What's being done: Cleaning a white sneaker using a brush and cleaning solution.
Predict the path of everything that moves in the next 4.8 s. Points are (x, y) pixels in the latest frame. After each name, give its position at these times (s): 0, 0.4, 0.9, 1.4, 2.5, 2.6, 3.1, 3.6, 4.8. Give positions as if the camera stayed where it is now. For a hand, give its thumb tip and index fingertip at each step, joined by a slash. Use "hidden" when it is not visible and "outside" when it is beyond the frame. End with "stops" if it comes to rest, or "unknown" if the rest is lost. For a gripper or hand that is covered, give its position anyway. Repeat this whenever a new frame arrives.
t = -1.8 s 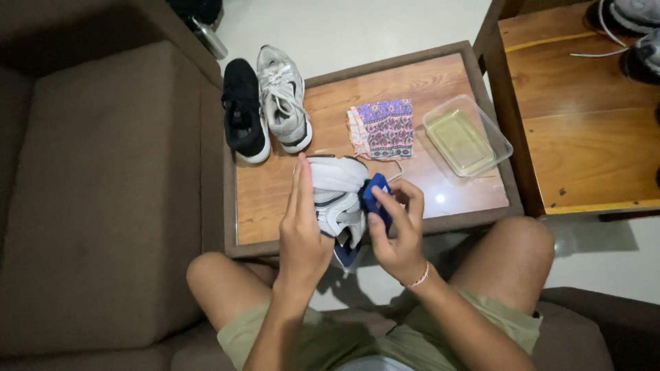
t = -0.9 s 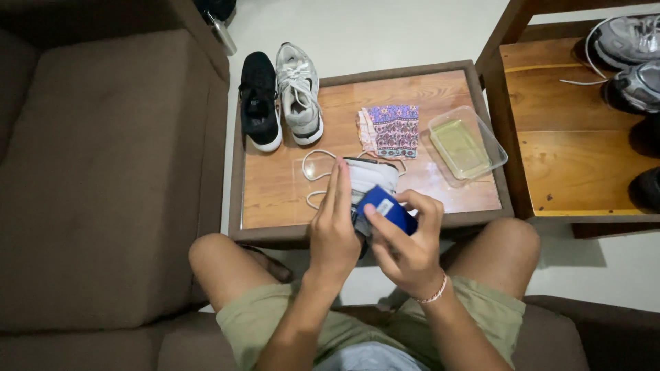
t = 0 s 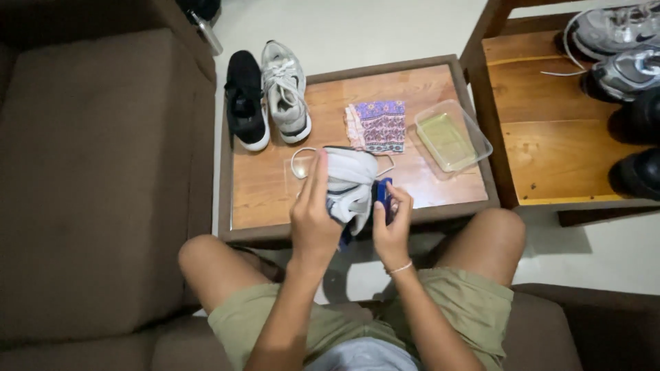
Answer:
white New Balance sneaker: (349, 191) (337, 197) (334, 195) (365, 166) (279, 244) (295, 246) (324, 274) (328, 265) (321, 200)
blue scrub brush: (384, 199) (383, 202) (456, 133) (419, 140) (397, 227) (398, 247) (371, 269) (336, 304) (445, 139)
left hand: (329, 187)/(324, 153) (321, 192)/(300, 159) (316, 200)/(296, 160) (362, 177)/(332, 140) (247, 253)/(225, 244) (248, 263)/(231, 243) (301, 301)/(267, 264) (294, 296)/(268, 264) (274, 225)/(295, 235)
right hand: (382, 204)/(393, 184) (379, 206)/(384, 191) (450, 146)/(449, 126) (412, 146)/(416, 128) (385, 234)/(380, 212) (383, 248)/(386, 230) (358, 285)/(343, 272) (325, 317)/(306, 308) (439, 145)/(440, 134)

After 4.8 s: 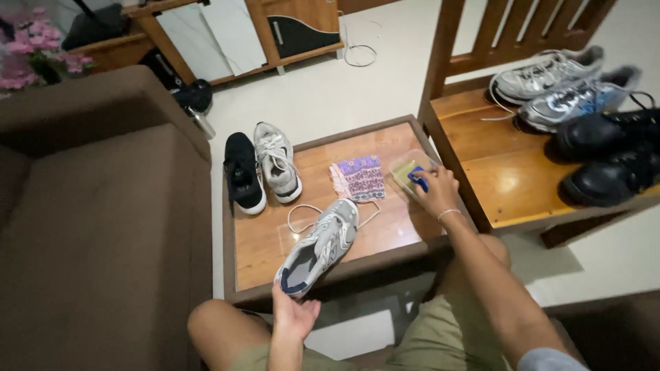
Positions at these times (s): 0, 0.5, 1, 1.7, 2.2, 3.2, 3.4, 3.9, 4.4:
white New Balance sneaker: (320, 247) (312, 247) (324, 247) (339, 304) (327, 286) (328, 304) (331, 322) (321, 322) (328, 334)
blue scrub brush: (419, 179) (422, 173) (334, 266) (410, 248) (371, 286) (377, 284) (417, 249) (378, 280) (398, 235)
left hand: (279, 276)/(299, 285) (312, 289)/(277, 271) (295, 275)/(285, 284) (296, 342)/(282, 361) (280, 328)/(271, 345) (286, 368)/outside outside outside outside
right hand: (415, 185)/(414, 176) (420, 180)/(417, 170) (329, 279)/(317, 266) (404, 252)/(399, 234) (367, 305)/(355, 289) (366, 289)/(353, 286) (409, 252)/(405, 232) (373, 289)/(356, 278) (394, 244)/(378, 223)

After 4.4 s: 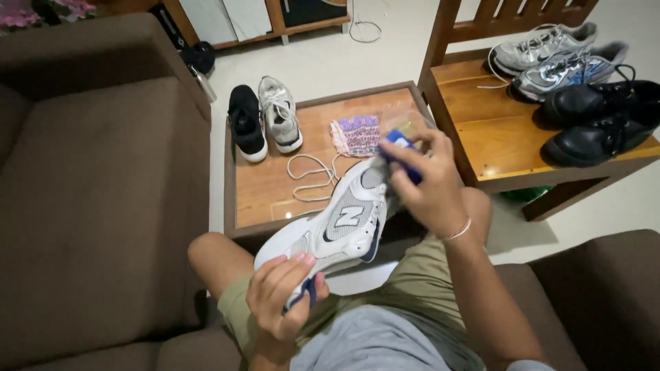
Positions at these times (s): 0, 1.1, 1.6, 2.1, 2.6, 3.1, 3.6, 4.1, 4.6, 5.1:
white New Balance sneaker: (335, 225) (327, 216) (332, 212) (343, 205) (336, 211) (334, 203) (320, 203) (319, 208) (319, 212) (312, 207)
blue scrub brush: (402, 155) (387, 206) (368, 205) (319, 244) (341, 238) (349, 222) (395, 176) (416, 133) (440, 162) (349, 230)
left hand: (323, 278)/(304, 296) (273, 245)/(266, 271) (281, 243)/(278, 263) (290, 239)/(288, 257) (283, 236)/(289, 255) (299, 226)/(306, 244) (299, 217)/(304, 224) (303, 206)/(289, 201) (331, 230)/(309, 206) (310, 210)/(300, 206)
right hand: (397, 165)/(384, 141) (384, 217)/(375, 201) (359, 214)/(355, 195) (316, 261)/(301, 247) (337, 253)/(321, 241) (343, 233)/(333, 214) (392, 180)/(390, 165) (414, 137)/(413, 124) (448, 155)/(448, 155) (343, 241)/(335, 222)

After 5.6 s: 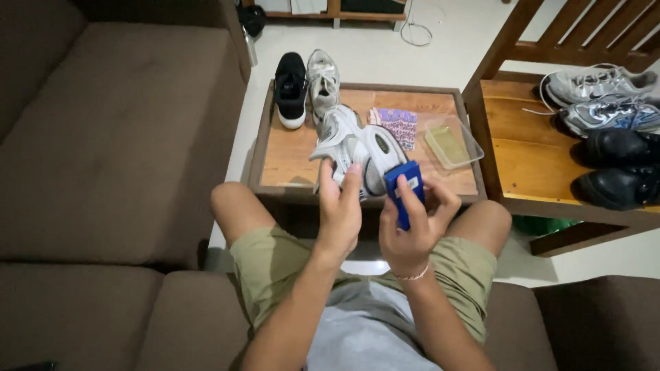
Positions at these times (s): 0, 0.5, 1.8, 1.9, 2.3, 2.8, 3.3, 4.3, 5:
white New Balance sneaker: (356, 153) (360, 163) (353, 136) (379, 149) (382, 159) (378, 176) (352, 156) (358, 167) (360, 173)
blue scrub brush: (405, 190) (403, 194) (417, 192) (430, 156) (437, 150) (430, 133) (402, 186) (425, 195) (395, 181)
left hand: (362, 156)/(335, 143) (340, 161)/(348, 155) (388, 233)/(376, 219) (406, 248)/(391, 238) (398, 254)/(382, 247) (391, 256)/(376, 252) (372, 224)/(357, 219) (382, 199)/(364, 191) (344, 159)/(352, 163)
right hand: (390, 195)/(401, 176) (390, 206)/(400, 193) (402, 201)/(407, 175) (415, 165)/(422, 138) (427, 158)/(432, 131) (418, 143)/(419, 115) (390, 196)/(384, 175) (409, 200)/(418, 180) (388, 189)/(400, 176)

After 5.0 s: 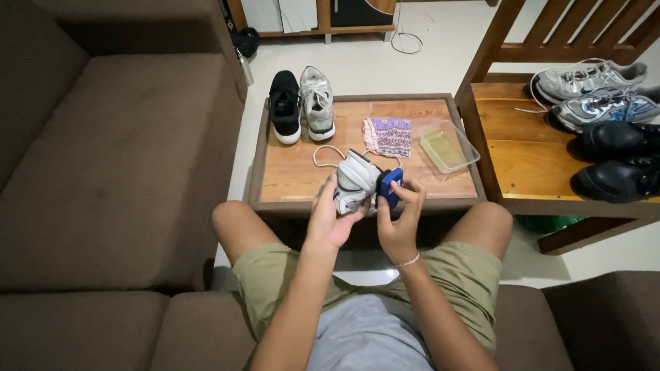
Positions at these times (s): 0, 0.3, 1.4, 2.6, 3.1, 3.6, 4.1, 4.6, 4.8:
white New Balance sneaker: (355, 182) (350, 188) (342, 173) (322, 206) (342, 200) (345, 211) (353, 203) (357, 202) (351, 207)
blue scrub brush: (389, 188) (385, 188) (441, 144) (466, 150) (382, 189) (420, 192) (411, 193) (379, 215) (435, 183)
left hand: (337, 170)/(346, 173) (330, 173)/(334, 183) (340, 164)/(298, 127) (301, 185)/(286, 181) (308, 193)/(298, 185) (318, 218)/(292, 197) (321, 216)/(301, 201) (322, 220)/(317, 203) (305, 222)/(300, 207)
right hand: (383, 197)/(393, 182) (379, 197)/(388, 183) (437, 145)/(436, 135) (479, 140)/(477, 128) (366, 203)/(362, 182) (407, 193)/(405, 173) (398, 199)/(401, 176) (368, 222)/(362, 205) (426, 182)/(435, 165)

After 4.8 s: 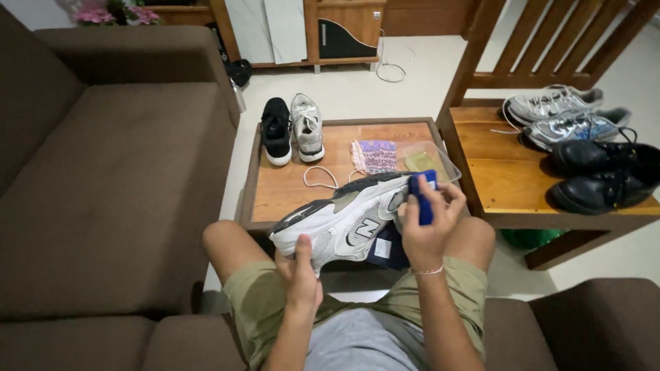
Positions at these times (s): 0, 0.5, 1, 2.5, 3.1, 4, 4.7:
blue scrub brush: (423, 196) (389, 210) (366, 225) (418, 197) (369, 225) (364, 226) (349, 235)
left hand: (302, 236)/(296, 223) (325, 234)/(313, 221) (326, 236)/(311, 220) (306, 244)/(302, 226) (299, 243)/(304, 226) (315, 226)/(302, 214) (304, 242)/(301, 232)
right hand: (415, 196)/(422, 180) (379, 215)/(377, 197) (355, 232)/(347, 217) (409, 200)/(412, 182) (361, 237)/(351, 223) (354, 238)/(346, 221) (341, 246)/(331, 230)

